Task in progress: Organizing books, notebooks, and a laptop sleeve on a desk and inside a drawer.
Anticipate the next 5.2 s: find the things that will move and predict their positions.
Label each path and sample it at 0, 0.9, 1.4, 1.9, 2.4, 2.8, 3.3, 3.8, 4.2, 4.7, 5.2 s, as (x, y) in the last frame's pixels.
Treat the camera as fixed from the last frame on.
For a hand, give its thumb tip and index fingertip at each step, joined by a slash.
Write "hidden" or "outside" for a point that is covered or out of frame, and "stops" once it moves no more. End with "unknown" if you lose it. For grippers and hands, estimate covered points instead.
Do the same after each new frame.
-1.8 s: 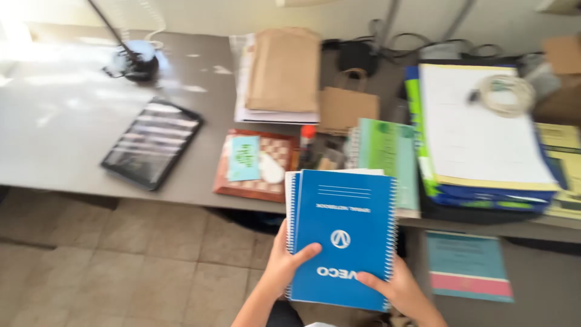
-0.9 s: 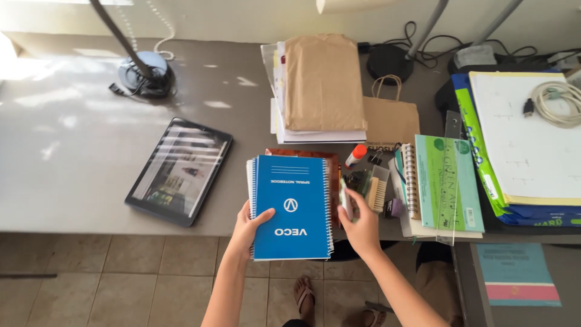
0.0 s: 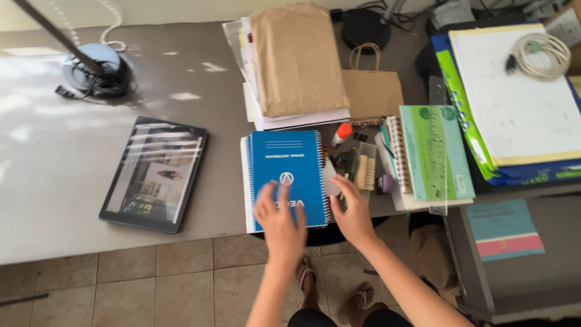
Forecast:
white correction tape: (330, 179) (342, 186) stops
teal and pink physics textbook: (505, 230) (492, 230) (480, 226) (510, 232) (534, 247) (547, 270) outside outside outside (579, 120) outside
left hand: (298, 204)/(286, 182) (490, 278)/(486, 260) (495, 265)/(452, 251) (493, 264)/(456, 254) (517, 258)/(503, 255) (523, 275)/(510, 276) outside outside/(547, 184) (565, 185)/(543, 180) (567, 169)/(538, 169) (565, 166)/(525, 166)
right hand: (332, 195)/(333, 178) (519, 255)/(534, 248) (508, 229)/(512, 231) (547, 233)/(536, 230) outside/(566, 243) (577, 259)/(549, 261) outside outside outside outside outside

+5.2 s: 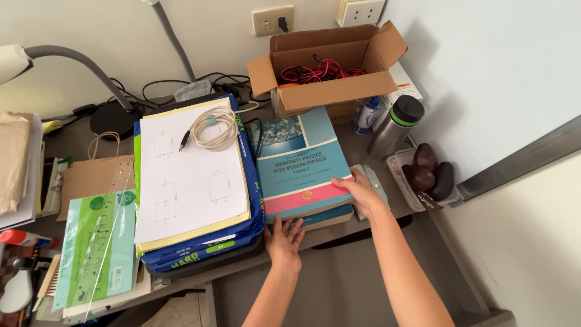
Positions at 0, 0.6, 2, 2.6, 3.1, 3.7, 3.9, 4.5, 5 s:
clear plastic envelope of papers: hidden hidden hidden (349, 242) (354, 249) (368, 300) (360, 303) (337, 300) (314, 292)
black laptop sleeve: (354, 238) hidden (347, 220) (360, 280) (342, 253) stops
left hand: (278, 218)/(265, 220) (281, 223)/(270, 229) (236, 311)/(242, 301) (287, 269)/(277, 260) (318, 277)/(309, 265) (299, 288)/(307, 292) (300, 293)/(295, 282) outside/(274, 307) (242, 325)/(254, 298)
right hand: (333, 179)/(342, 172) (342, 199)/(348, 186) (333, 223)/(335, 224) (340, 290)/(342, 294) (374, 260)/(370, 269) (393, 309)/(403, 299) outside/(390, 317) (364, 312)/(330, 293) (337, 310)/(322, 311)

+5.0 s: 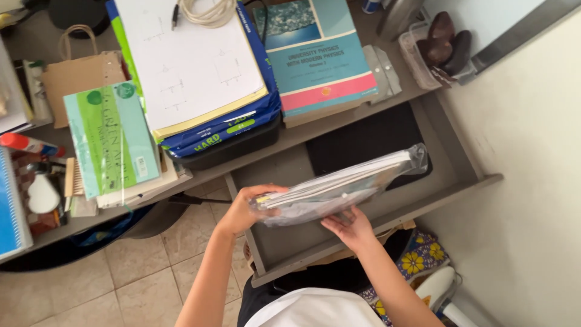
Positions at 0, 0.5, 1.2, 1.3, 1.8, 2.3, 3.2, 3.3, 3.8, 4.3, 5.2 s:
clear plastic envelope of papers: (338, 189) (342, 198) (314, 206) (316, 208) (308, 216) (304, 225) (313, 242) stops
black laptop sleeve: (365, 143) (365, 143) (365, 143) (365, 143) (365, 143) (365, 143) (370, 149) (373, 144) (372, 201) (273, 245) (103, 300)
left hand: (279, 217)/(287, 193) (266, 196)/(279, 179) (226, 212)/(246, 181) (228, 212)/(240, 178) (241, 198)/(230, 170) (303, 201)/(304, 178) (280, 164)/(284, 155) (281, 166)/(287, 157) (282, 172)/(286, 162) (206, 235)/(204, 201) (96, 308)/(122, 280)
right hand: (357, 205)/(341, 209) (382, 213)/(424, 205) (305, 218)/(297, 177) (303, 216)/(294, 185) (292, 219)/(288, 193) (339, 198)/(344, 177) (364, 174)/(360, 184) (365, 166)/(361, 170) (401, 230)/(390, 219) (325, 304)/(329, 268) outside

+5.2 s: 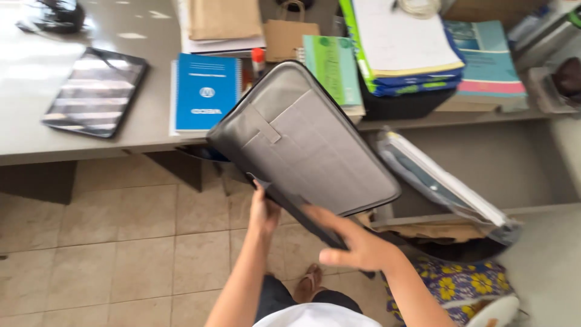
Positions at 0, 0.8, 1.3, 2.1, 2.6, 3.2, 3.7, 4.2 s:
black laptop sleeve: (304, 154) (260, 173) (233, 181) (222, 205) (217, 200) (241, 190) (242, 185) (225, 203)
left hand: (257, 181)/(271, 172) (231, 200)/(251, 202) (182, 197)/(199, 194) (223, 211)/(221, 193) (216, 207)/(215, 190) (194, 226)/(193, 206) (228, 205)/(229, 185) (218, 210)/(224, 198)
right hand: (320, 253)/(317, 206) (223, 246)/(207, 216) (267, 191)/(278, 165) (228, 191)/(232, 158) (213, 205)/(202, 197) (282, 154)/(286, 160) (212, 189)/(215, 190) (193, 212)/(192, 190)

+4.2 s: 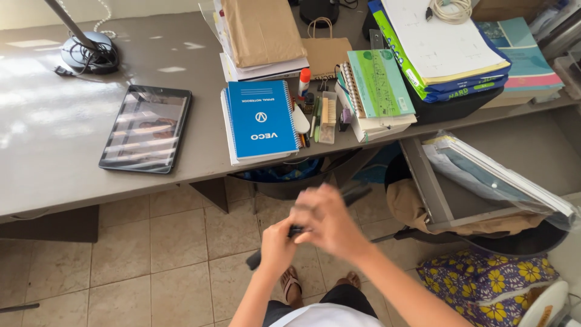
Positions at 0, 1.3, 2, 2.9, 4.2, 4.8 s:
black laptop sleeve: (309, 225) (296, 187) (199, 136) (199, 135) (188, 136) (177, 125)
left hand: (298, 233)/(303, 220) (236, 183)/(242, 177) (102, 97)/(109, 86) (131, 75)/(138, 71) (210, 184)/(215, 158) (200, 172)/(207, 147)
right hand: (296, 239)/(294, 216) (328, 169)/(332, 158) (234, 92)/(235, 91) (227, 96)/(230, 103) (227, 116)/(239, 104) (226, 102)/(224, 102)

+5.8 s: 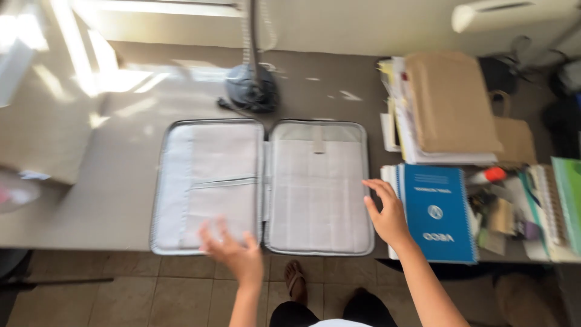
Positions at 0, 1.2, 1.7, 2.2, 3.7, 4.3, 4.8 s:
stack of blue spiral notebooks: (434, 213) (431, 218) (485, 112) (487, 76) (494, 77) stops
white correction tape: (480, 216) (480, 216) (480, 216) (463, 212) (501, 205) (501, 205) (484, 191)
small wooden chessboard: hidden (429, 202) (429, 202) (429, 202) (376, 206) (342, 193) (328, 181)
teal index card pack: hidden hidden (411, 199) (411, 199) (434, 187) (449, 192) (430, 178)
left hand: (246, 233)/(218, 216) (414, 225)/(387, 218) (446, 121)/(416, 120) (423, 101)/(400, 89) (343, 203)/(324, 192) (307, 179)/(297, 174) (418, 188)/(424, 181)
right hand: (366, 198)/(365, 182) (455, 231)/(451, 219) (507, 182)/(487, 172) (452, 222)/(448, 206) (423, 206)/(435, 184) (400, 197)/(405, 173) (465, 209)/(476, 194)

